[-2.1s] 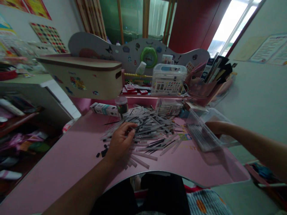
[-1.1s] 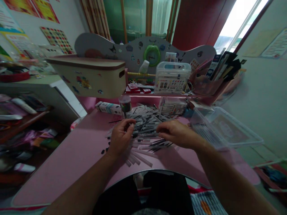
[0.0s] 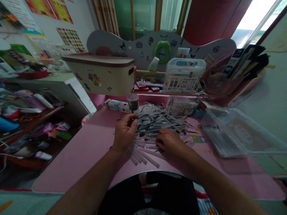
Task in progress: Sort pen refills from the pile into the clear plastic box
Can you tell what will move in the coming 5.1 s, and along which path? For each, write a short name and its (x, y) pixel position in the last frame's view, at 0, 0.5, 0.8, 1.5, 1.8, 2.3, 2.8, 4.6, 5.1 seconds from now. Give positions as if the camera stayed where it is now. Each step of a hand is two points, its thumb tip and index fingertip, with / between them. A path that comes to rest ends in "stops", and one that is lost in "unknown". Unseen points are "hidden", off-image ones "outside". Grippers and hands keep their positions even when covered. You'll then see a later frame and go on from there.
translucent gray pen barrel: hidden hidden hidden hidden hidden hidden hidden (139, 117) (152, 123)
thin pen refill: hidden hidden hidden hidden (175, 118) (176, 119) (162, 126) hidden hidden
left hand: (137, 121)/(139, 117) (150, 133)/(154, 130) (139, 121)/(141, 120) (141, 123)/(143, 121) (143, 124)/(145, 122) (143, 126)/(147, 124) (148, 130)/(153, 128) (143, 126)/(138, 110) (146, 128)/(151, 123)
right hand: (158, 143)/(159, 144) (165, 132)/(164, 130) (166, 132)/(166, 135) (167, 136)/(166, 137) (180, 121)/(181, 120) (183, 121)/(184, 120) (178, 124)/(171, 126) (149, 142)/(150, 143) (161, 127)/(159, 126)

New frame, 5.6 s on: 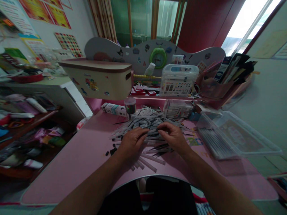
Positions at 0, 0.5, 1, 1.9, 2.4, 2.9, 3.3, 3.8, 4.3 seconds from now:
translucent gray pen barrel: (152, 130) (153, 132) (153, 133) (154, 133) (154, 133) (133, 122) (133, 127) (132, 132) (131, 132)
left hand: (146, 135)/(151, 132) (147, 137)/(152, 134) (147, 137)/(152, 134) (148, 138)/(153, 135) (148, 138)/(153, 135) (137, 123)/(134, 120) (136, 125)/(132, 116) (134, 121)/(136, 120) (134, 121)/(135, 123)
right hand: (158, 131)/(157, 130) (158, 131)/(160, 137) (158, 132)/(162, 140) (159, 133)/(162, 139) (159, 135)/(160, 138) (175, 122)/(173, 120) (154, 142)/(153, 143) (151, 145)/(153, 146) (153, 145)/(154, 145)

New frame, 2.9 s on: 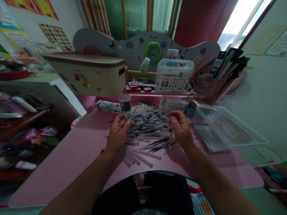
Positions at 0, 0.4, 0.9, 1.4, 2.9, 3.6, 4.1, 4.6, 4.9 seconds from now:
translucent gray pen barrel: (128, 119) (128, 124) (126, 129) (125, 129) (130, 131) (141, 122) (142, 123) (142, 125) (142, 125)
left hand: (132, 120)/(128, 117) (131, 122)/(127, 113) (129, 117)/(131, 117) (128, 118)/(130, 120) (124, 116)/(128, 117) (126, 116)/(129, 118) (127, 116)/(129, 118) (135, 121)/(134, 122) (134, 121)/(134, 122)
right hand: (170, 117)/(168, 116) (150, 138)/(149, 140) (147, 141)/(149, 142) (149, 141)/(150, 141) (148, 140)/(148, 136) (154, 128)/(155, 127) (156, 127)/(157, 126) (154, 128)/(156, 128) (154, 128)/(156, 128)

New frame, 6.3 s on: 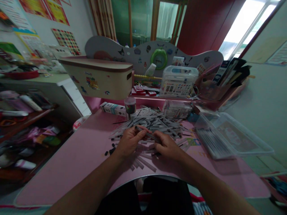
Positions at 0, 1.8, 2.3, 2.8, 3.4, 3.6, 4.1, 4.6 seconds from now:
translucent gray pen barrel: hidden hidden hidden hidden hidden hidden (150, 133) (133, 128)
left hand: (148, 131)/(148, 132) (142, 127)/(140, 122) (142, 126)/(140, 122) (141, 127)/(140, 122) (138, 125)/(137, 121) (138, 125)/(138, 121) (151, 138)/(150, 129) (134, 120)/(136, 124)

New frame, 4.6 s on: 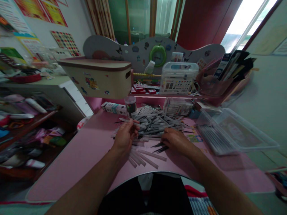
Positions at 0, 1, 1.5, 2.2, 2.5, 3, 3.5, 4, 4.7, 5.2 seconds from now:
translucent gray pen barrel: (134, 127) (144, 128) (147, 128) (152, 126) (152, 134) (157, 135) (166, 140) (171, 137) (164, 131) (158, 132)
thin pen refill: (158, 145) (156, 131) (156, 131) hidden hidden hidden hidden hidden hidden hidden
small black pen cap: hidden hidden hidden hidden hidden hidden hidden (115, 144) (142, 134) (151, 130)
left hand: (134, 119)/(137, 123) (142, 123)/(143, 125) (145, 126)/(146, 127) (142, 126)/(144, 125) (150, 132)/(153, 132) (150, 130)/(153, 137) (114, 135)/(117, 136) (113, 143)/(117, 144) (139, 140)/(139, 138) (151, 133)/(151, 130)
right hand: (164, 140)/(164, 143) (163, 136)/(161, 136) (161, 134)/(160, 135) (168, 123)/(163, 121) (160, 133)/(158, 119) (160, 133)/(159, 130) (171, 122)/(169, 122) (170, 125)/(166, 124) (164, 131)/(158, 128) (161, 137)/(160, 135)

